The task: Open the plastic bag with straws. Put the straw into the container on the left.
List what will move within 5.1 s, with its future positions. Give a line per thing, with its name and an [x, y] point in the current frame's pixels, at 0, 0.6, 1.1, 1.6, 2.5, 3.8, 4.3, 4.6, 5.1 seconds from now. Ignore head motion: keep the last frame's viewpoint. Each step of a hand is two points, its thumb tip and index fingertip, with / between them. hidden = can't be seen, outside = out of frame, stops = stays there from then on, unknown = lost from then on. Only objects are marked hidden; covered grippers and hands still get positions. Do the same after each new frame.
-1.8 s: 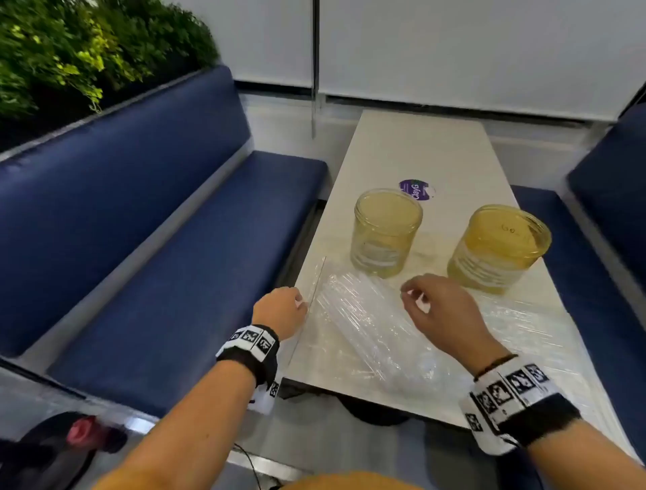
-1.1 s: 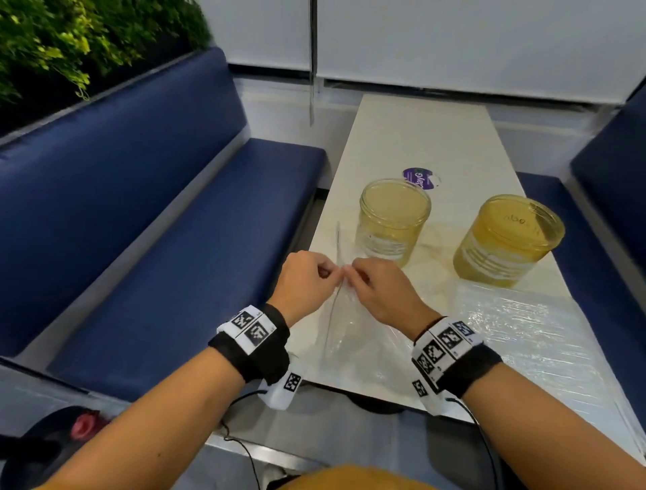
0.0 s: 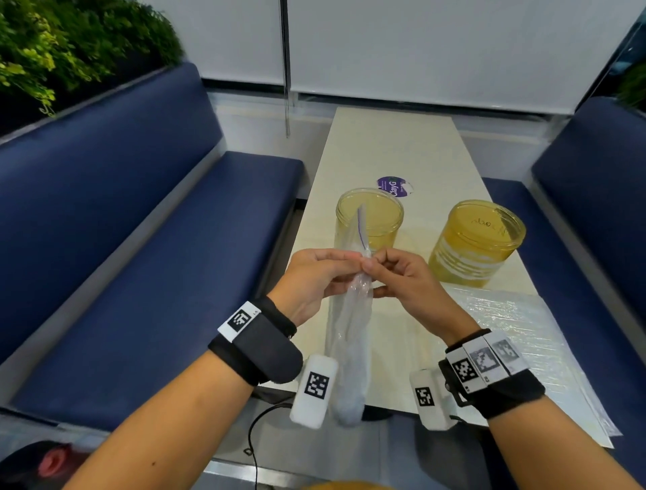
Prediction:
clear zip bag with purple seal: [350, 323] [354, 317] [360, 320] [354, 318] [377, 288] [394, 309] [404, 308] [391, 311] [377, 308]
bunch of clear wrapped straws: hidden hidden hidden hidden hidden [385, 261] [392, 224] [375, 226] [373, 192]
left hand: [363, 264]/[361, 259] [371, 264]/[366, 254] [380, 266]/[375, 256] [331, 251]/[358, 256] [327, 243]/[351, 219] [409, 285]/[389, 229] [403, 245]/[386, 248] [397, 240]/[387, 240] [389, 248]/[375, 251]
right hand: [365, 261]/[364, 273] [369, 275]/[368, 283] [378, 248]/[370, 268] [383, 262]/[394, 279] [467, 262]/[457, 253] [395, 288]/[377, 264] [371, 218]/[378, 208] [359, 181]/[367, 169] [356, 158]/[359, 171]

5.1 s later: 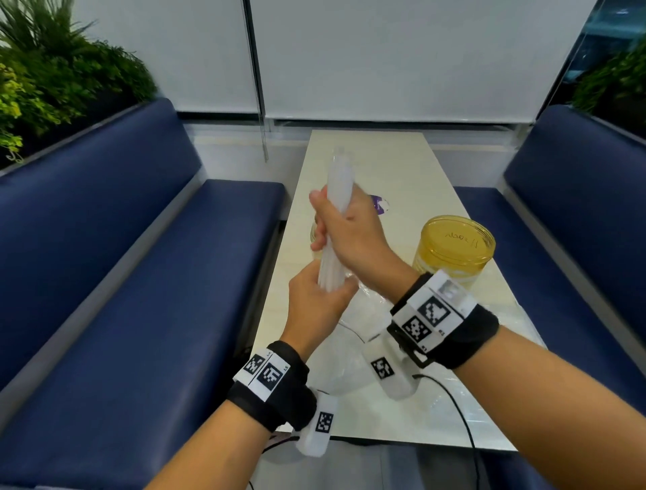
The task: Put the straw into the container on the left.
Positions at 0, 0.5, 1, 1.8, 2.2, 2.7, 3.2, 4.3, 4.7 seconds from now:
clear zip bag with purple seal: [351, 338] [348, 333] [330, 321] [323, 332] [321, 333] [345, 345] [356, 339] [335, 329] [331, 321]
bunch of clear wrapped straws: [336, 222] [357, 115] [343, 216] [323, 229] stops
bunch of clear wrapped straws: hidden hidden hidden hidden hidden [346, 288] [335, 262] [354, 159] [349, 216]
left hand: [358, 276]/[346, 280] [336, 272]/[327, 283] [306, 268]/[307, 268] [306, 286]/[321, 248] [306, 286]/[328, 253] [377, 318]/[346, 272] [351, 269]/[343, 280] [318, 286]/[320, 272] [313, 276]/[316, 262]
right hand: [314, 193]/[319, 204] [339, 68]/[345, 74] [320, 211]/[336, 207] [330, 302]/[322, 294] [348, 326]/[336, 301] [358, 292]/[350, 280] [309, 215]/[307, 227] [339, 136]/[338, 149] [334, 207]/[344, 182]

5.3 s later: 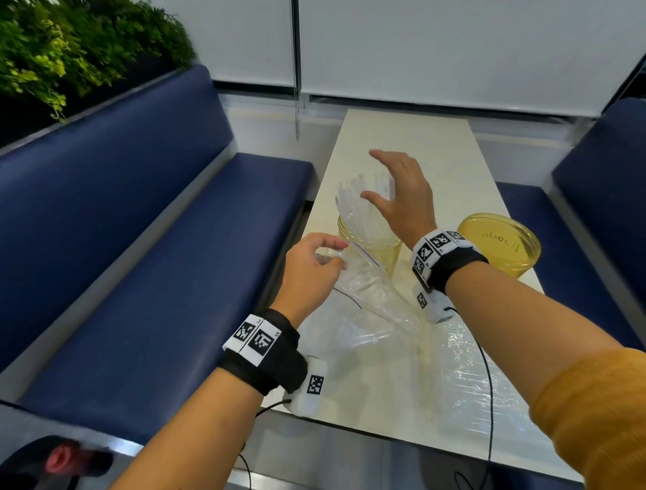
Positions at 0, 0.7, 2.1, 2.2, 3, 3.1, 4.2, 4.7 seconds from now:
clear zip bag with purple seal: [355, 308] [364, 301] [360, 343] [365, 337] [360, 333] [359, 334] [350, 327] [347, 322]
bunch of clear wrapped straws: hidden hidden [371, 278] [369, 266] [367, 216] [379, 192] [378, 214] [366, 214]
left hand: [338, 260]/[348, 246] [343, 268]/[363, 235] [398, 296]/[369, 272] [384, 278]/[364, 274] [380, 271]/[364, 272] [380, 273]/[363, 276] [355, 268]/[348, 267] [352, 264]/[346, 263]
right hand: [364, 191]/[378, 152] [377, 197]/[397, 220] [377, 287]/[361, 269] [365, 285]/[355, 257] [342, 185]/[345, 207] [357, 134]/[361, 154] [374, 188]/[373, 174] [365, 166]/[367, 150]

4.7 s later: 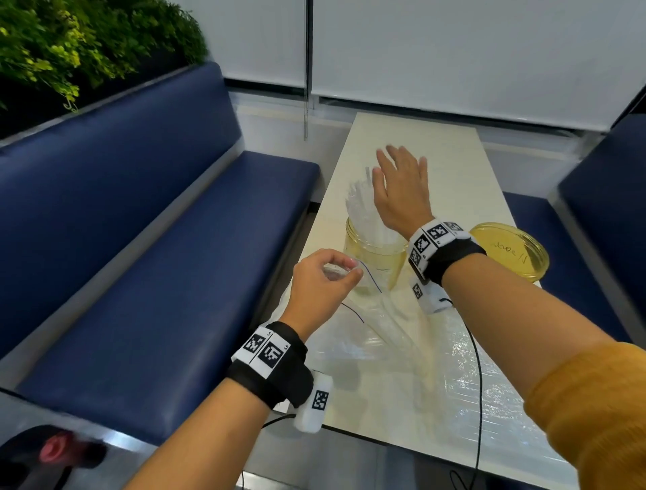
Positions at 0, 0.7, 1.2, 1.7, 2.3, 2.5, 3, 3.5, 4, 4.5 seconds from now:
clear zip bag with purple seal: [353, 325] [364, 325] [359, 328] [361, 334] [370, 336] [372, 336] [361, 332] [359, 332] [356, 317] [359, 314]
bunch of clear wrapped straws: hidden hidden hidden hidden [381, 277] [370, 274] [371, 228] [435, 128] [396, 201] [386, 213]
left hand: [361, 267]/[355, 266] [344, 286]/[366, 254] [355, 294]/[375, 254] [383, 305]/[374, 262] [382, 281]/[366, 283] [375, 271]/[366, 282] [374, 269]/[364, 279] [362, 272]/[356, 265] [356, 260]/[353, 252] [357, 256]/[355, 249]
right hand: [378, 169]/[379, 153] [390, 179]/[387, 178] [360, 320]/[363, 305] [369, 311]/[369, 308] [355, 222]/[368, 253] [346, 214]/[339, 237] [348, 204]/[345, 234] [427, 79]/[424, 98] [377, 197]/[388, 191] [378, 160]/[377, 134]

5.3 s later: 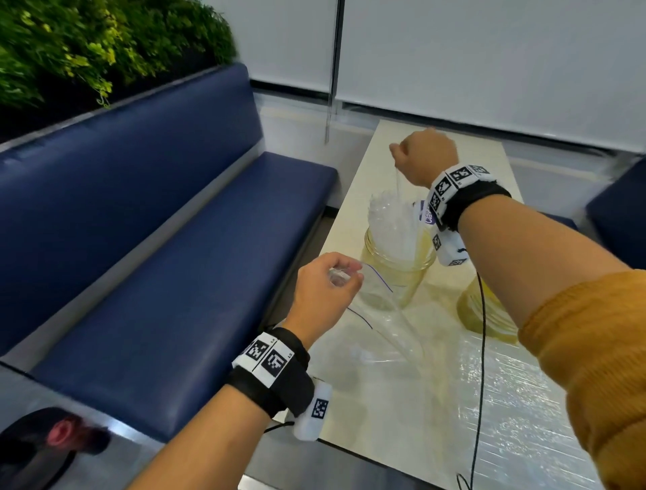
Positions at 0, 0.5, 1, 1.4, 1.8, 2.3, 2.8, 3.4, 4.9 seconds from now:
clear zip bag with purple seal: [368, 328] [371, 322] [373, 323] [371, 342] [369, 342] [376, 323] [372, 344] [357, 353] [357, 353]
bunch of clear wrapped straws: hidden hidden hidden hidden hidden [419, 306] [510, 152] [441, 145] [408, 223]
left hand: [360, 271]/[359, 266] [370, 263]/[373, 257] [368, 289]/[389, 256] [372, 312]/[403, 270] [375, 323]/[409, 279] [360, 303]/[383, 264] [426, 337]/[436, 300] [416, 245]/[427, 254] [423, 230]/[413, 170]
right hand: [395, 144]/[408, 163] [399, 197]/[417, 219] [420, 195]/[420, 223] [372, 364]/[374, 317] [387, 349]/[385, 338] [475, 334]/[461, 322] [460, 192]/[470, 194] [414, 179]/[420, 176] [422, 203]/[415, 205]

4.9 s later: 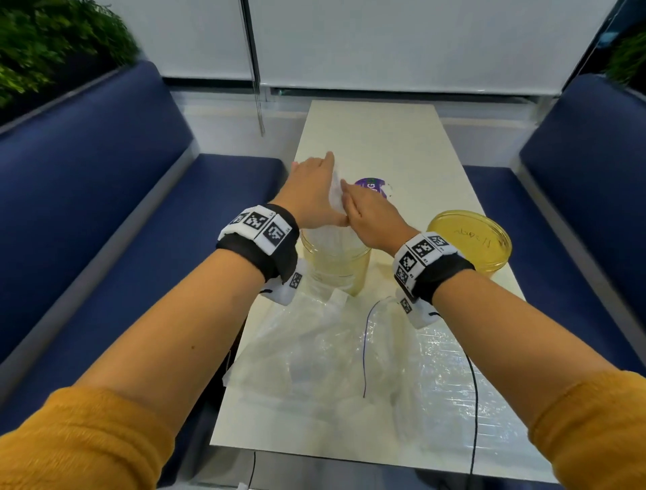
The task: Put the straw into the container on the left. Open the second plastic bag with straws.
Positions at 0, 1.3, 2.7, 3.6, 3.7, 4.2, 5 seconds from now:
flat clear bag of straws: [464, 389] [464, 389] [489, 393] [472, 380] [439, 391] [417, 384] [425, 411]
left hand: [353, 216]/[332, 155] [313, 224]/[315, 192] [377, 382]/[374, 351] [339, 294]/[345, 305] [335, 266]/[338, 261] [377, 266]/[379, 263] [419, 270]/[411, 274]
right hand: [346, 189]/[343, 190] [343, 192]/[344, 184] [564, 361]/[556, 371] [407, 248]/[414, 249] [382, 275]/[391, 276] [415, 273]/[408, 268] [434, 277]/[437, 281]

